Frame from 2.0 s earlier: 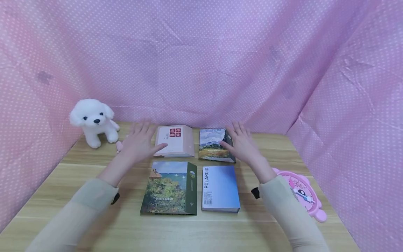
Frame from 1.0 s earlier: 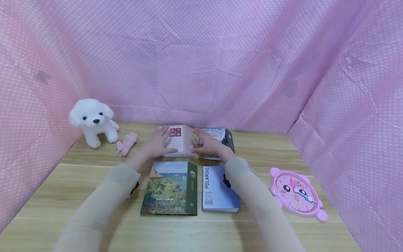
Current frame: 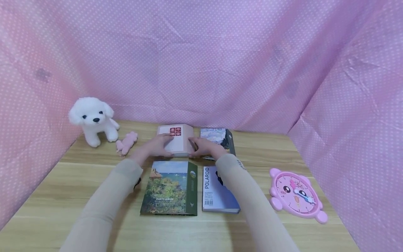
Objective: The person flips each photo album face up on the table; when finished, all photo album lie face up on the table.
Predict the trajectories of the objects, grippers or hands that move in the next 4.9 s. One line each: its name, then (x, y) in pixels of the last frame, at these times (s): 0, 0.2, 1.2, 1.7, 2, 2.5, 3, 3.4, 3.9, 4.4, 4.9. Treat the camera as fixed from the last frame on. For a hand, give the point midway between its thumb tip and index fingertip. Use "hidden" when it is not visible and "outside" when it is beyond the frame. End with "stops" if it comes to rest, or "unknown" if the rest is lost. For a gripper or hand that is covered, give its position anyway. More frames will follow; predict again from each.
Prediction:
pale pink photo album with red characters: (176, 139) (176, 138) (178, 136) (180, 135) (182, 134) (183, 131) (179, 131) (177, 132) (178, 134) (178, 136) (177, 139)
left hand: (171, 146) (170, 145) (173, 142) (175, 138) (176, 134) (176, 128) (174, 125) (171, 124) (166, 127) (165, 132) (162, 138)
right hand: (186, 147) (186, 146) (188, 139) (186, 137) (185, 134) (184, 131) (181, 133) (179, 136) (180, 143) (184, 146) (185, 150)

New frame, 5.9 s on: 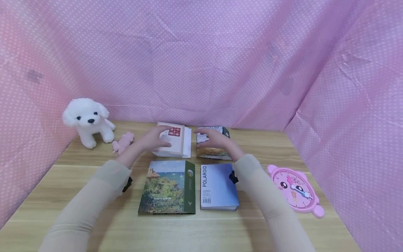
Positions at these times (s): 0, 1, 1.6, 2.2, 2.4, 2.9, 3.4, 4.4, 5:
photo album with wheat field painting: (214, 143) (214, 143) (214, 143) (214, 141) (214, 140) (216, 138) (219, 137) (220, 135) (216, 135)
left hand: (169, 136) (199, 147) (200, 155) (199, 155) (201, 154) (205, 149) (210, 146) (214, 133) (212, 131)
right hand: (194, 139) (224, 145) (226, 150) (224, 146) (225, 145) (226, 142) (227, 138) (224, 137) (219, 140)

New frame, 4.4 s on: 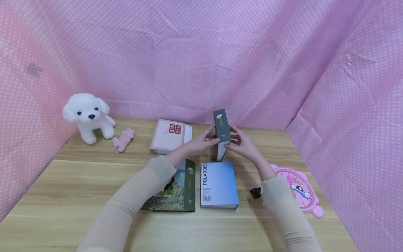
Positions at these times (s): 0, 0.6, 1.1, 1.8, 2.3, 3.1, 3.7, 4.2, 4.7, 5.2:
photo album with wheat field painting: (222, 134) (217, 134) (212, 134) (212, 136) (213, 139) stops
left hand: (216, 132) (213, 130) (208, 130) (205, 133) (205, 138) (203, 144) (196, 145) (186, 150) (181, 159) (180, 166)
right hand: (226, 135) (220, 139) (215, 143) (216, 147) (218, 149) (221, 151) (224, 149) (215, 159) (199, 180) (188, 197)

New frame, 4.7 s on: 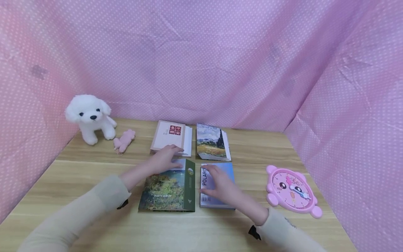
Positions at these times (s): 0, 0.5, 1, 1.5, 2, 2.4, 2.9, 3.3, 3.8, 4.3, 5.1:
green photo album with coastal painting: (169, 184) (169, 184) (169, 184) (170, 184) (172, 184) (174, 183) (178, 181) (180, 179) (183, 176) (188, 169) (182, 169)
left hand: (182, 160) (180, 166) (180, 168) (180, 167) (180, 165) (179, 163) (179, 160) (180, 157) (184, 153) (181, 147) (175, 147)
right hand: (199, 180) (188, 196) (186, 201) (186, 200) (188, 198) (188, 197) (191, 194) (192, 190) (192, 186) (190, 185) (180, 183)

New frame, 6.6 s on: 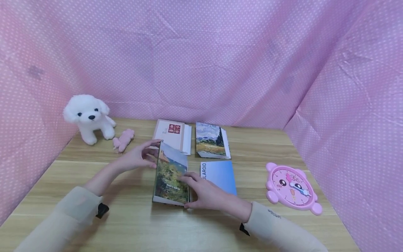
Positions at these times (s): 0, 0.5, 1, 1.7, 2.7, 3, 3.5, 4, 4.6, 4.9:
green photo album with coastal painting: (172, 174) (165, 181) stops
left hand: (157, 154) (151, 161) (148, 163) (148, 165) (179, 155) (193, 156) (208, 162) (209, 169) stops
right hand: (177, 194) (174, 198) (171, 198) (173, 199) (215, 187) (226, 186) (228, 190) (228, 191) (228, 191) (229, 187)

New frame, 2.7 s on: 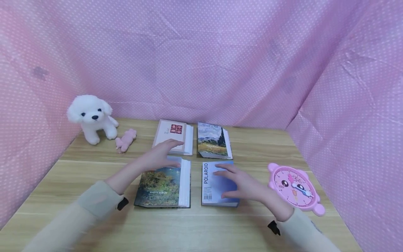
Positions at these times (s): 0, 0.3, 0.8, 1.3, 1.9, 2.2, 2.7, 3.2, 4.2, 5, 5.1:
blue Polaroid photo album: (220, 183) (220, 183) (220, 183) (220, 183) (220, 182) (221, 181) (223, 179) (224, 176) (228, 173) (222, 174) (220, 175)
left hand: (181, 155) (195, 156) (210, 162) (211, 169) (210, 171) (211, 169) (218, 162) (219, 159) (220, 154) (215, 157) (214, 157)
right hand: (216, 187) (228, 186) (230, 190) (230, 191) (230, 191) (230, 188) (233, 183) (232, 179) (228, 180) (227, 183) (225, 184)

